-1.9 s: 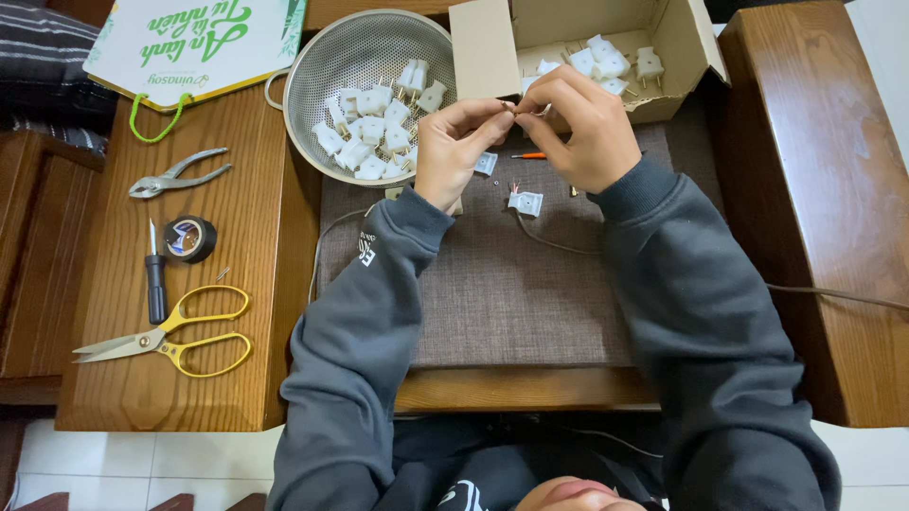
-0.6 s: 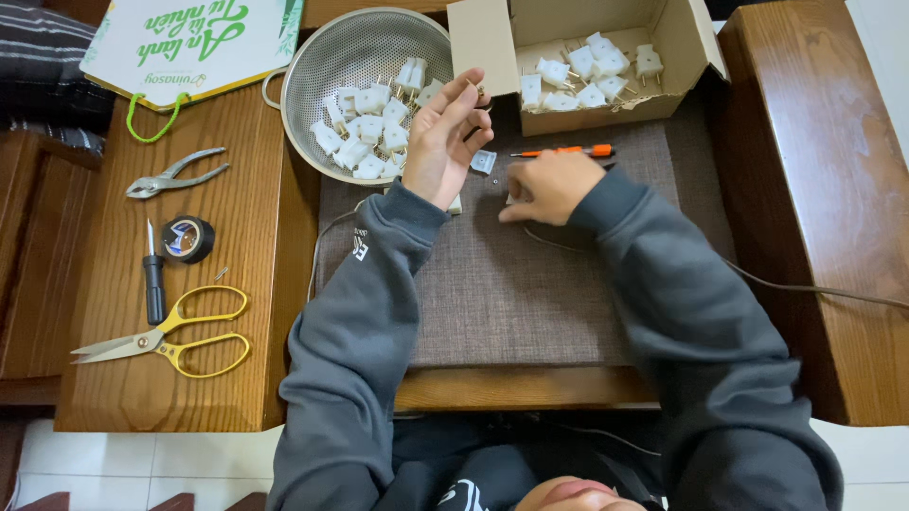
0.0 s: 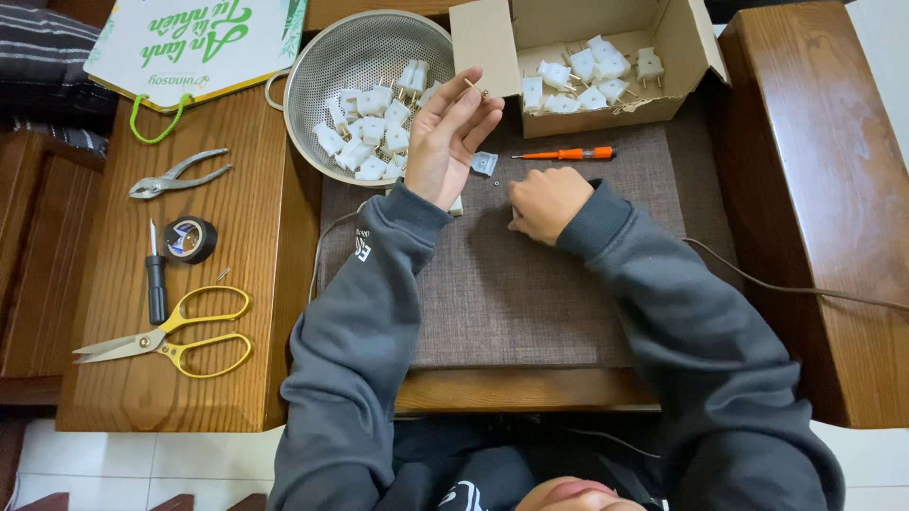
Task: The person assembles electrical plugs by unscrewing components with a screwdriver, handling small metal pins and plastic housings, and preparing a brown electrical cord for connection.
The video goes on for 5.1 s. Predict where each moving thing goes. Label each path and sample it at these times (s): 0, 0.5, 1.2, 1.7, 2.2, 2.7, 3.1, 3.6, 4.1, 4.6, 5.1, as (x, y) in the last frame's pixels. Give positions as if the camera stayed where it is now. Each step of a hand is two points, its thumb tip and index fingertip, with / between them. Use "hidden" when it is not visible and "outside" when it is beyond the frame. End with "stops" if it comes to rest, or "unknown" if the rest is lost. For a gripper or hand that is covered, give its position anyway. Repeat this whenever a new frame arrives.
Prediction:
brass plug pin: (476, 88) (480, 91) (477, 94) (474, 88) (511, 109) (519, 117) (517, 110) (513, 112) (514, 119) (512, 119) (502, 107)
brown electrical cord: (696, 243) (690, 240) (745, 283) (775, 292) (556, 178) (559, 179) (561, 180) (555, 186) (548, 186) (540, 199) (533, 200)
white plug housing half: (516, 213) (513, 204) (510, 188) stops
left hand: (475, 98)/(478, 71) (477, 100)/(482, 80) (486, 103)/(480, 85) (480, 99)/(480, 75) (507, 116)/(510, 96) (517, 123)/(523, 115) (511, 119)/(515, 103) (512, 120)/(514, 98) (512, 124)/(519, 106) (509, 122)/(518, 110) (488, 108)/(494, 93)
right hand: (510, 226)/(529, 205) (513, 229)/(528, 210) (497, 202)/(506, 194) (518, 137)/(517, 118) (541, 102)/(541, 97) (538, 95)/(544, 103) (541, 94)/(546, 94) (524, 101)/(535, 107) (522, 105)/(531, 112) (522, 108)/(530, 113) (515, 116)/(521, 122)

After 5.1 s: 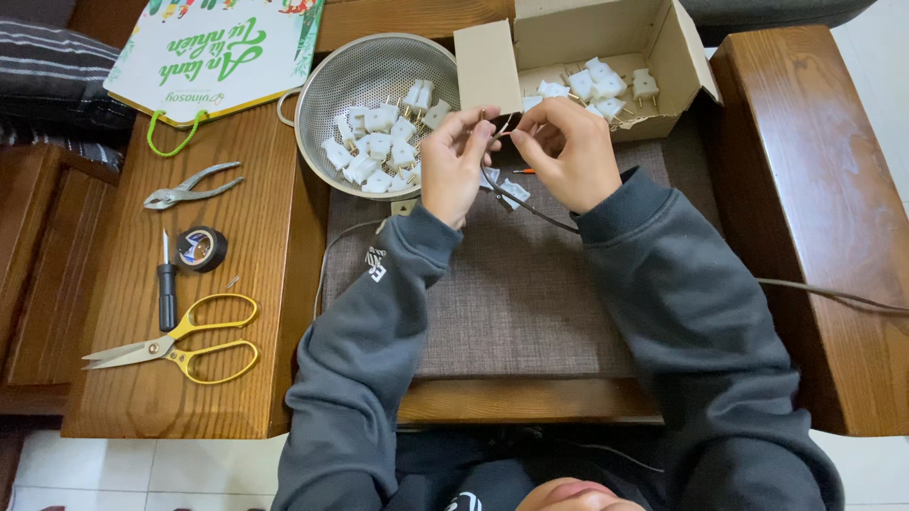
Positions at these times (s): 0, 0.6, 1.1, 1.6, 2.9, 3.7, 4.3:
brown electrical cord: (534, 212) (533, 212) (532, 214) (532, 222) (536, 212) (544, 209) (527, 163)
left hand: (490, 124)/(496, 110) (493, 128)/(501, 115) (496, 129)/(503, 117) (512, 140)/(522, 129) (506, 133)/(507, 117) (507, 129)/(499, 113) (509, 127)/(501, 112)
right hand: (517, 132)/(522, 137) (516, 130)/(524, 138) (520, 142)/(522, 143) (519, 132)/(519, 116) (506, 137)/(518, 137) stops

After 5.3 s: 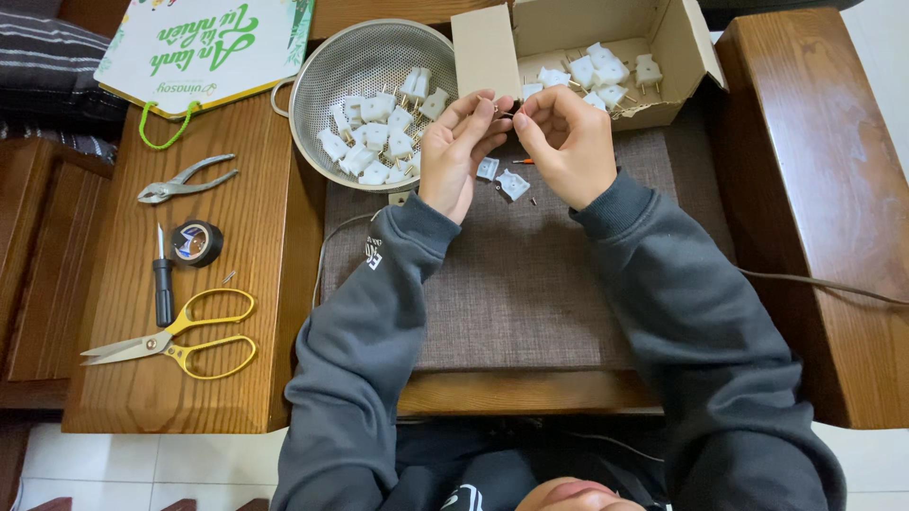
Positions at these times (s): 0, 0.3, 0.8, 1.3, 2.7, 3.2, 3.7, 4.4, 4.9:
brass plug pin: (498, 109) (499, 111) (494, 108) (496, 109) (493, 109) (489, 150) (491, 166) stops
brown electrical cord: (517, 111) (516, 114) (514, 117) (512, 119) (513, 114) (539, 170) (541, 193) (548, 224) (546, 220)
orange screwdriver: (527, 160) (527, 160) (527, 160) (527, 160) (527, 160) (527, 160) (527, 160) (568, 162) (586, 115)
left hand: (488, 106)/(492, 96) (492, 108)/(496, 98) (495, 111)/(495, 105) (498, 115)/(498, 105) (501, 118)/(506, 109) (500, 156)/(501, 145) (497, 171)/(503, 164) stops
right hand: (517, 116)/(523, 122) (516, 118)/(522, 123) (517, 118)/(519, 121) (515, 118)/(516, 122) (511, 120)/(528, 118) (510, 169)/(510, 157) (521, 190)/(525, 175) (589, 173)/(590, 154) (613, 103)/(609, 104)

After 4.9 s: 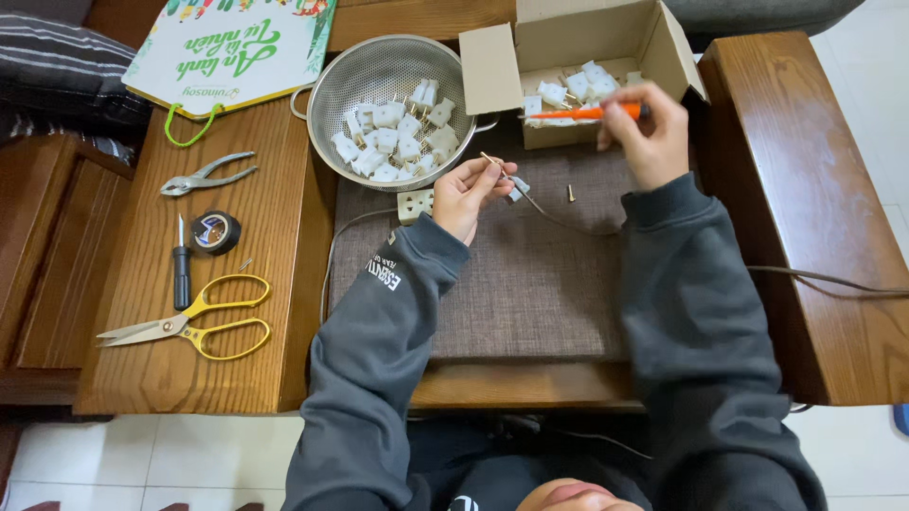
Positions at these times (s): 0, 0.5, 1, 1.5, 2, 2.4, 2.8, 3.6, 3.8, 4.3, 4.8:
orange screwdriver: (582, 114) (565, 132) (568, 138) (567, 139) (568, 143) (566, 139) stops
right hand: (606, 104)/(603, 106) (587, 103)/(584, 123) (591, 112)/(585, 123) (588, 115)/(584, 129) (587, 118)/(586, 132) (570, 124)/(582, 126) (588, 115)/(591, 126) (585, 117)/(592, 127) (580, 115)/(595, 128) (582, 119)/(591, 118) (589, 117)/(588, 108)

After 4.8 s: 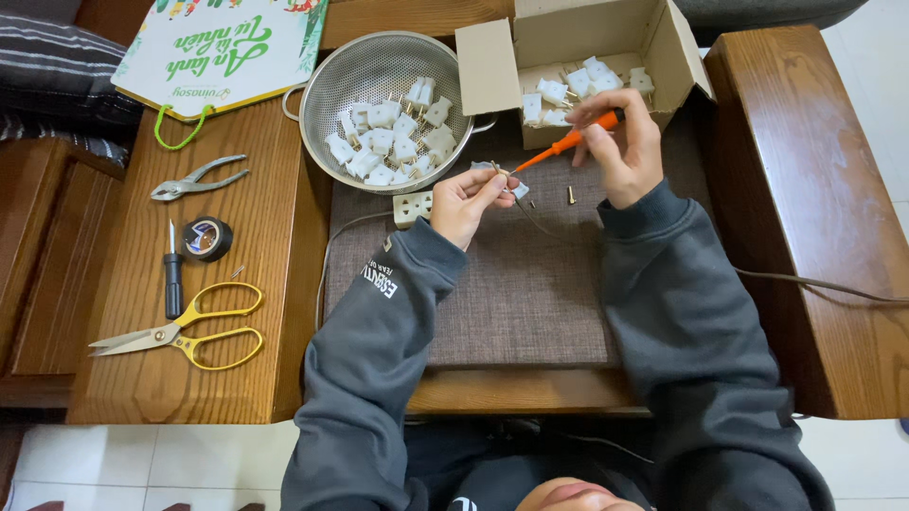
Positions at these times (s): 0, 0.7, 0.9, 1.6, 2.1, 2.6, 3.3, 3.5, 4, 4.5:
left hand: (503, 178)/(510, 177) (503, 178)/(509, 177) (505, 180)/(509, 177) (505, 180)/(509, 177) (504, 179)/(509, 177) (503, 179)/(507, 177) (496, 174)/(500, 170) stops
right hand: (588, 122)/(587, 112) (584, 117)/(592, 121) (581, 121)/(595, 110) (582, 126)/(589, 114) (566, 129)/(591, 124) (569, 128)/(591, 120) (561, 137)/(584, 135) (555, 141)/(585, 140) (566, 146)/(570, 138) (563, 145)/(569, 139)

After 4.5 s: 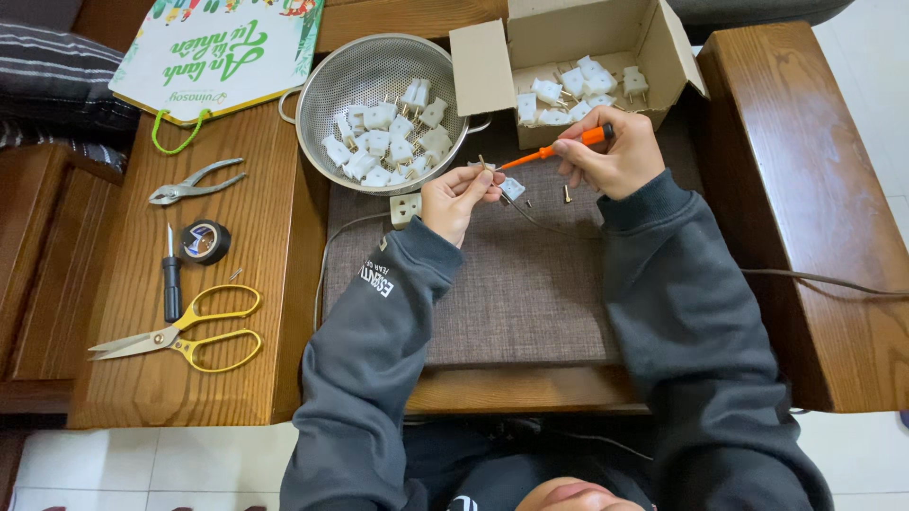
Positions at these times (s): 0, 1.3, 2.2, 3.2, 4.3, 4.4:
orange screwdriver: (557, 148) (554, 159) (530, 160) stops
brass plug pin: (565, 193) (565, 193) (558, 182) (518, 157) (510, 175) (508, 176)
left hand: (490, 173)/(491, 166) (490, 171)/(485, 154) (498, 175)/(497, 153) (507, 180)/(502, 167) (514, 183)/(509, 167) (513, 184)/(509, 171)
right hand: (557, 144)/(563, 137) (568, 149)/(572, 138) (557, 190)/(558, 178) (531, 159)/(521, 142) (513, 177)/(515, 164) (514, 177)/(515, 164)

